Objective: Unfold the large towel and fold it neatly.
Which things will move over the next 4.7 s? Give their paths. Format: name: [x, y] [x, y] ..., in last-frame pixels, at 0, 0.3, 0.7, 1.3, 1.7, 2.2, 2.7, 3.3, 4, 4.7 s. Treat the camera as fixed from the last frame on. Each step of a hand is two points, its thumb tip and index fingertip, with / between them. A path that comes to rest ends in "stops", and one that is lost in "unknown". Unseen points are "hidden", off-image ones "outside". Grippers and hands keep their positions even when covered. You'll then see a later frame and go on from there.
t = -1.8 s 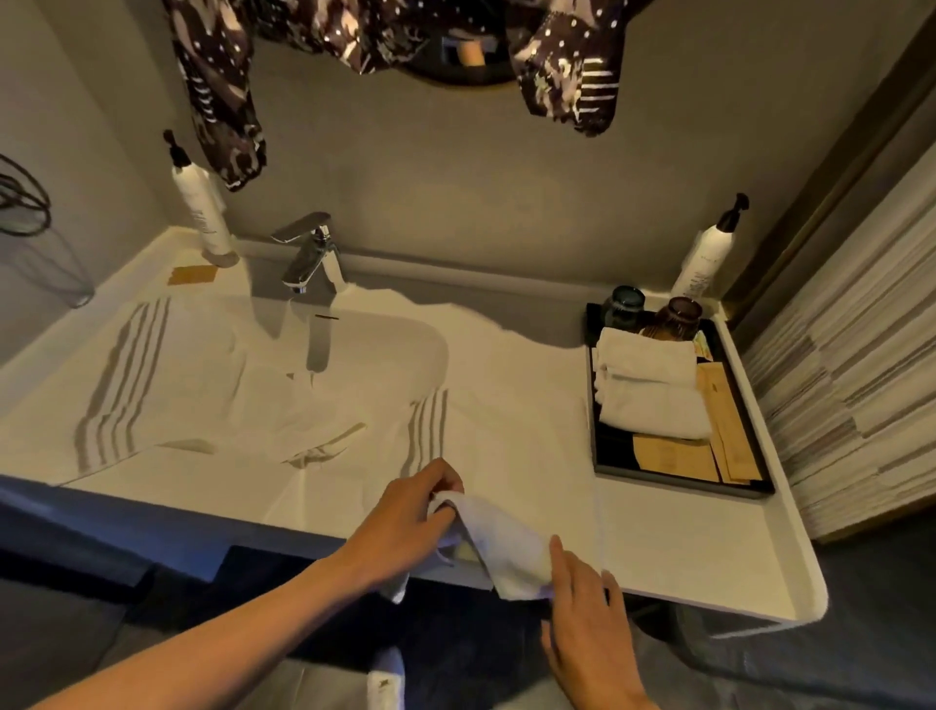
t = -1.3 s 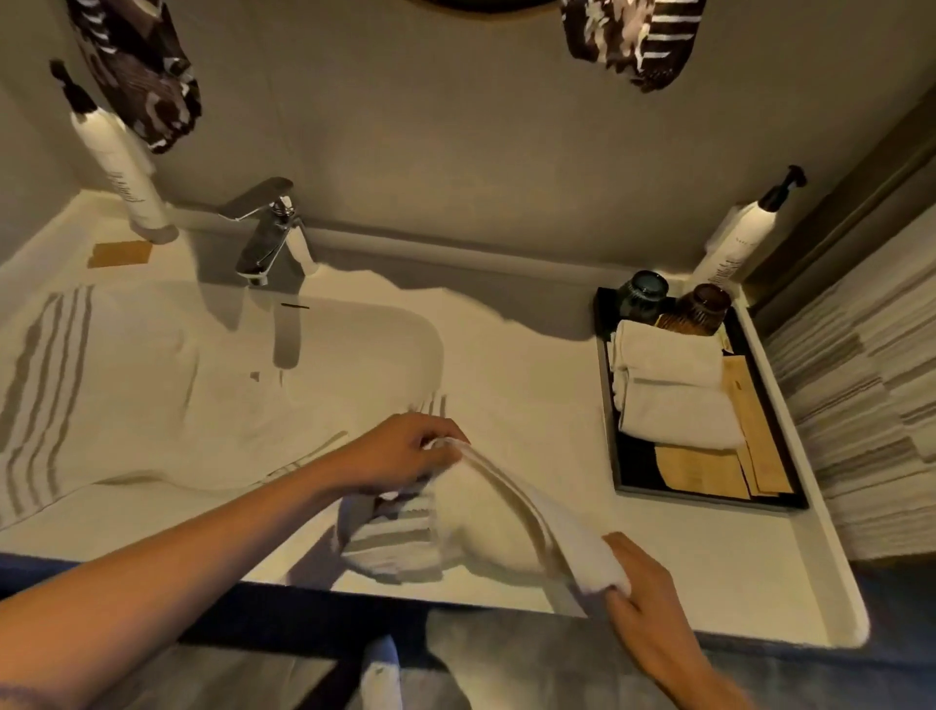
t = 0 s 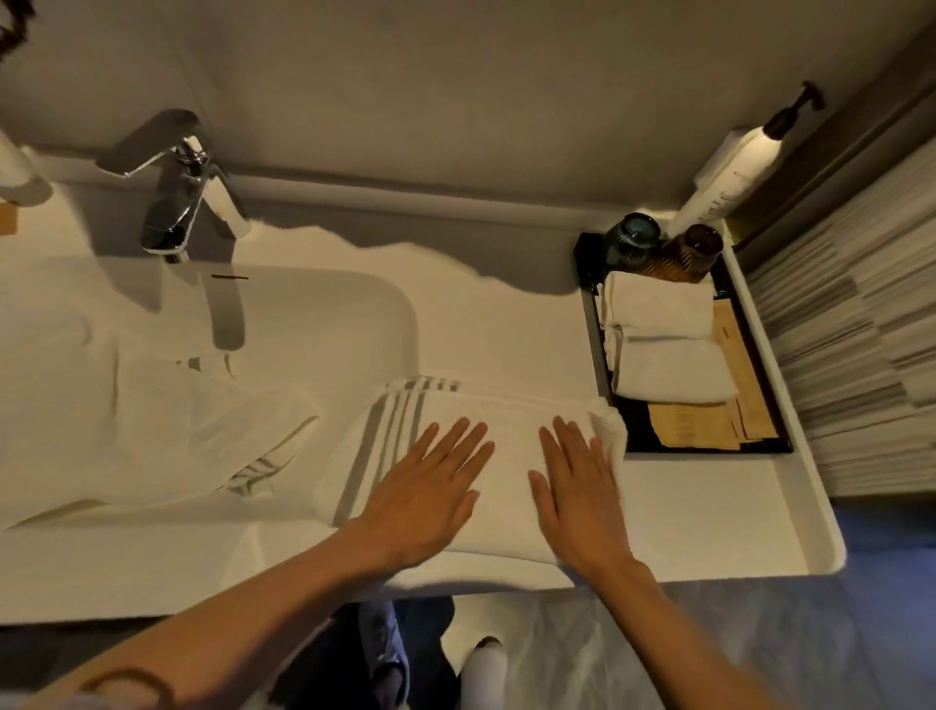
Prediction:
white towel with grey stripes: [490, 468] [491, 469] [585, 495] [530, 507] [512, 503] [526, 502] [537, 496] [532, 496] [539, 463] [535, 482]
left hand: [475, 487]/[486, 436] [490, 509]/[513, 460] [563, 527]/[572, 481] [462, 454]/[461, 459] [489, 507]/[488, 455] [507, 557]/[519, 518] [529, 522]/[528, 498] [542, 557]/[552, 528] [453, 419]/[487, 430] [508, 461]/[445, 431]
right hand: [540, 472]/[548, 433] [594, 484]/[624, 487] [678, 486]/[678, 480] [480, 523]/[482, 549] [512, 479]/[511, 432] [566, 494]/[586, 485] [568, 496]/[592, 475] [553, 491]/[580, 472] [577, 468]/[562, 434] [552, 484]/[566, 465]

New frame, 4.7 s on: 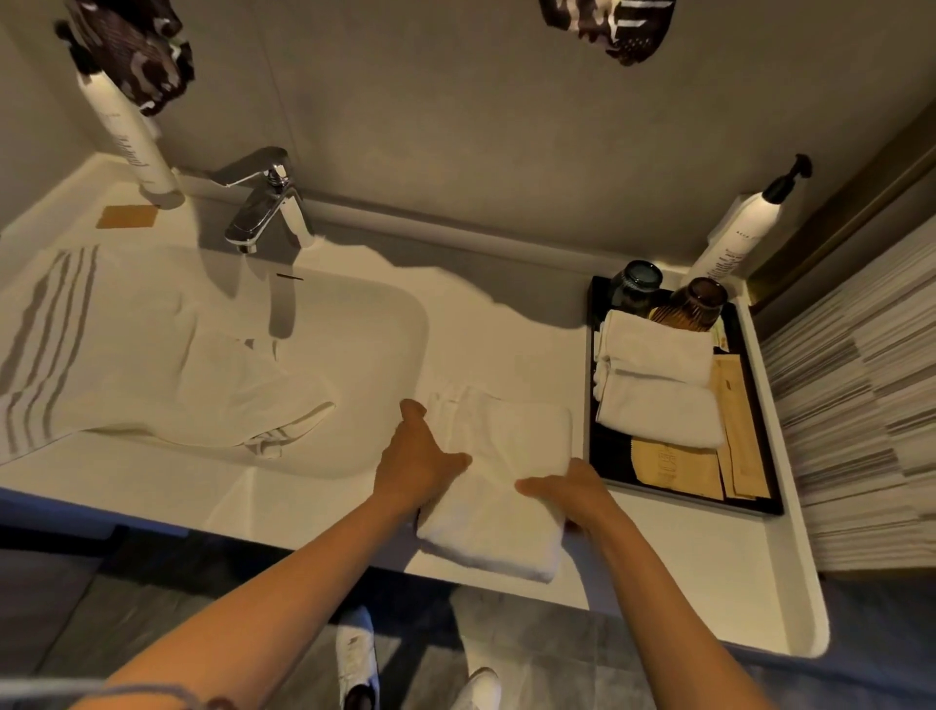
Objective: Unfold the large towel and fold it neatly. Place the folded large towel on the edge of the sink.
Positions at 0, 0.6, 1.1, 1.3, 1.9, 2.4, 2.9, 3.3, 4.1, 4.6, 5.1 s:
white towel with grey stripes: [497, 483] [477, 457] [469, 447] [457, 418] [375, 253] [373, 226] [369, 229] [353, 218] [367, 241] [360, 235] [371, 233]
left hand: [473, 456]/[424, 421] [488, 439]/[457, 457] [455, 426]/[456, 441] [435, 398]/[440, 410] [342, 235]/[346, 244] [333, 251]/[326, 256] [356, 269]/[360, 233] [352, 296]/[360, 284] [353, 251]/[362, 278] [333, 279]/[335, 287] [292, 326]/[300, 334]
right hand: [512, 488]/[533, 478] [432, 548]/[449, 498] [473, 493]/[491, 489] [474, 471]/[484, 451] [408, 250]/[422, 257] [406, 232]/[433, 210] [407, 243]/[417, 237] [394, 228]/[403, 208] [374, 272]/[367, 260] [376, 274]/[367, 266] [334, 310]/[323, 315]

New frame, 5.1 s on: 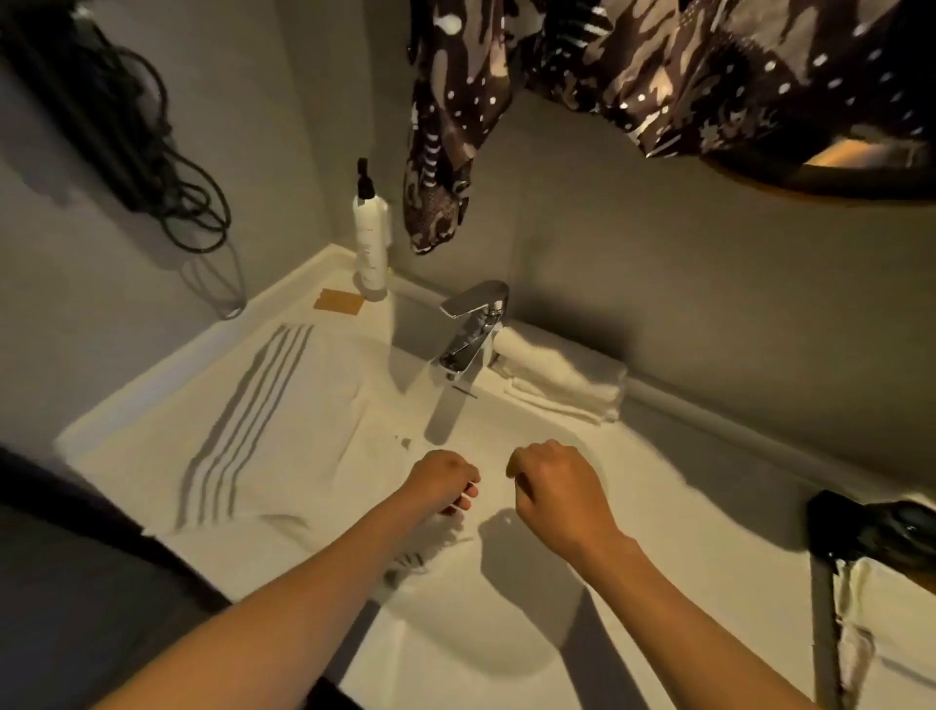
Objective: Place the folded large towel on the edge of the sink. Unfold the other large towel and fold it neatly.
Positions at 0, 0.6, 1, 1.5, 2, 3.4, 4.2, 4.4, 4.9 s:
white towel with grey stripes: [307, 447] [310, 451] [323, 450] [458, 510] [674, 590] outside outside outside outside
left hand: [473, 475]/[476, 483] [300, 536]/[304, 528] [350, 453]/[356, 450] [409, 408]/[439, 413] [461, 393]/[499, 388] outside outside outside outside
right hand: [532, 481]/[515, 480] [355, 545]/[366, 523] [369, 489]/[375, 496] [560, 571]/[589, 534] outside outside outside outside outside

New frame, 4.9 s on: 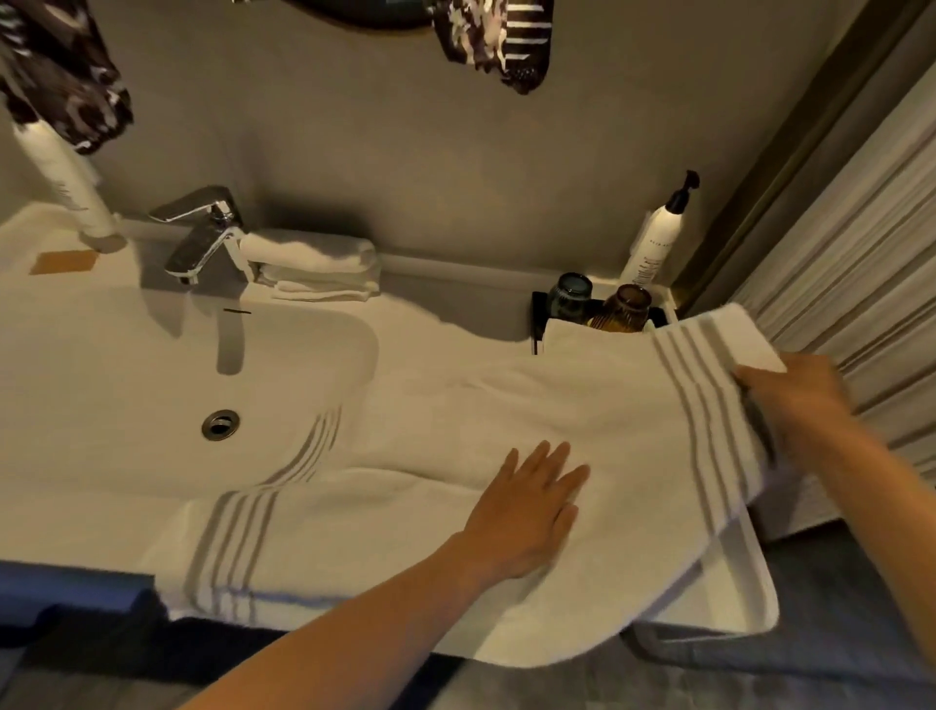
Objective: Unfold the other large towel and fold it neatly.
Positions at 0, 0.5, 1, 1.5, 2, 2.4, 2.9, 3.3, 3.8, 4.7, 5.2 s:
white towel with grey stripes: [475, 490] [424, 514] [372, 515] [359, 513] [383, 516] [385, 500] [428, 483] [417, 470] [392, 485] [365, 514] [387, 507]
left hand: [571, 501]/[582, 460] [450, 433]/[473, 456] [290, 461]/[279, 457] [271, 493]/[284, 503] [306, 446]/[283, 453] [318, 430]/[324, 429] [363, 392]/[357, 399] [371, 377]/[359, 392] [330, 391]/[308, 423] [364, 522]/[382, 498] [415, 523]/[422, 479]
right hand: [735, 366]/[757, 370] [534, 358]/[536, 351] [382, 494]/[424, 468] [291, 497]/[299, 484] [379, 447]/[391, 448] [382, 384]/[401, 379] [422, 370]/[433, 363] [385, 349]/[389, 355] [352, 388]/[350, 377] [426, 485]/[440, 459] [491, 473]/[507, 475]

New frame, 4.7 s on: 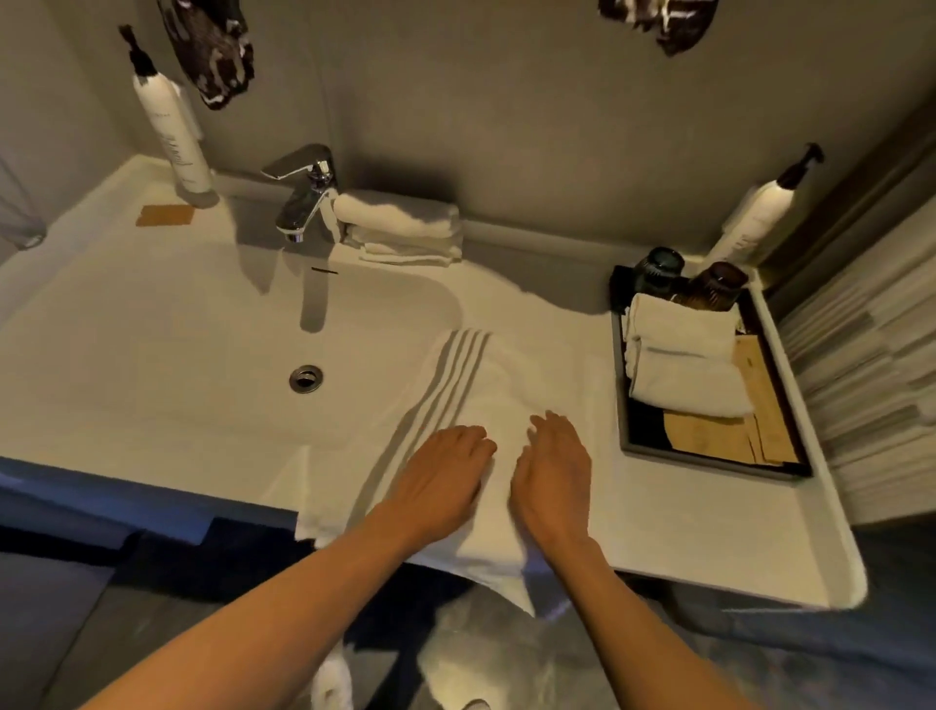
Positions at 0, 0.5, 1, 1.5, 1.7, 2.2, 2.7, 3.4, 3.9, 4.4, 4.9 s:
white towel with grey stripes: [468, 468] [484, 464] [511, 460] [512, 467] [511, 487] [501, 542] [529, 492] [521, 435] [517, 433] [539, 451] [538, 454]
left hand: [469, 476]/[484, 455] [515, 481]/[517, 442] [488, 501]/[516, 476] [465, 583]/[489, 543] [483, 639]/[494, 551] outside/[544, 603] [399, 531]/[408, 522] [518, 440]/[530, 409] [505, 450]/[524, 418] [497, 460]/[506, 433] [486, 385]/[502, 412]
right hand: [528, 447]/[536, 424] [586, 441]/[597, 444] [616, 491]/[638, 506] [583, 577]/[598, 579] [595, 599]/[593, 586] [609, 625]/[599, 602] [661, 544]/[679, 577] [534, 429]/[534, 403] [617, 441]/[638, 426] [641, 474]/[648, 471] [476, 447]/[495, 459]

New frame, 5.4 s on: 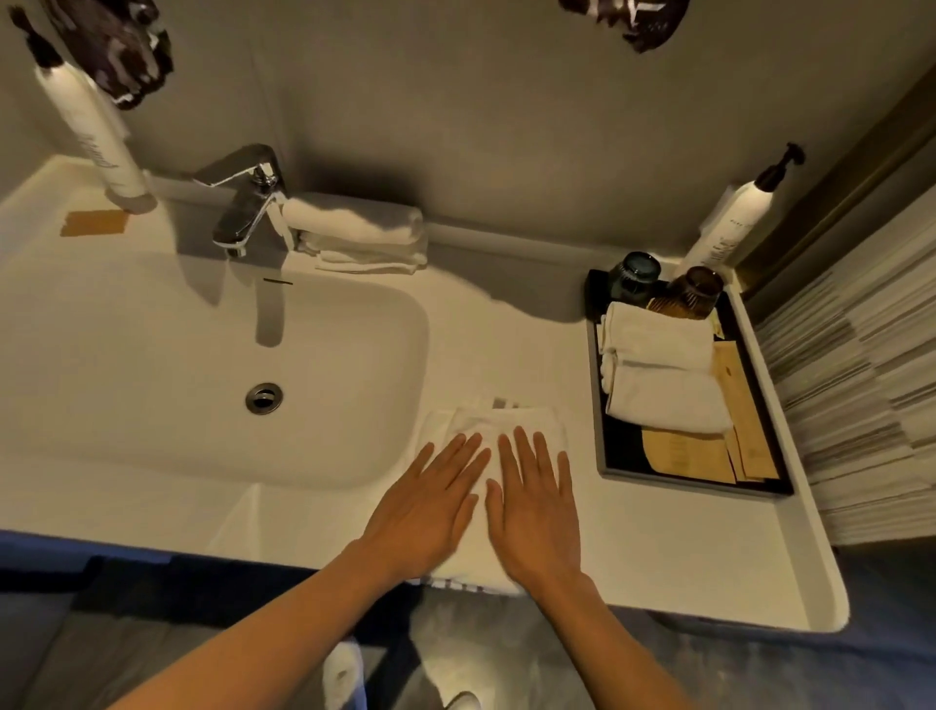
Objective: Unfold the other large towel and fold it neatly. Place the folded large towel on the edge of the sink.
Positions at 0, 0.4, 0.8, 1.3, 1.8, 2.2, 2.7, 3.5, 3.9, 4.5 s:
white towel with grey stripes: [490, 495] [494, 498] [509, 518] [511, 468] [485, 410] [491, 257] [472, 255] [491, 256] [486, 288] [480, 263]
left hand: [472, 493]/[482, 448] [485, 586]/[490, 501] [473, 569]/[485, 536] [492, 426]/[439, 418] [463, 391]/[447, 408] [466, 243]/[446, 236] [477, 297]/[489, 262] [472, 294]/[472, 226] [453, 359]/[463, 329] [463, 323]/[484, 290]
right hand: [496, 481]/[509, 441] [492, 559]/[510, 492] [544, 588]/[542, 536] [544, 446]/[583, 469] [523, 394]/[533, 404] [519, 243]/[534, 259] [513, 234]/[543, 256] [495, 298]/[515, 254] [480, 315]/[501, 322] [516, 264]/[515, 254]

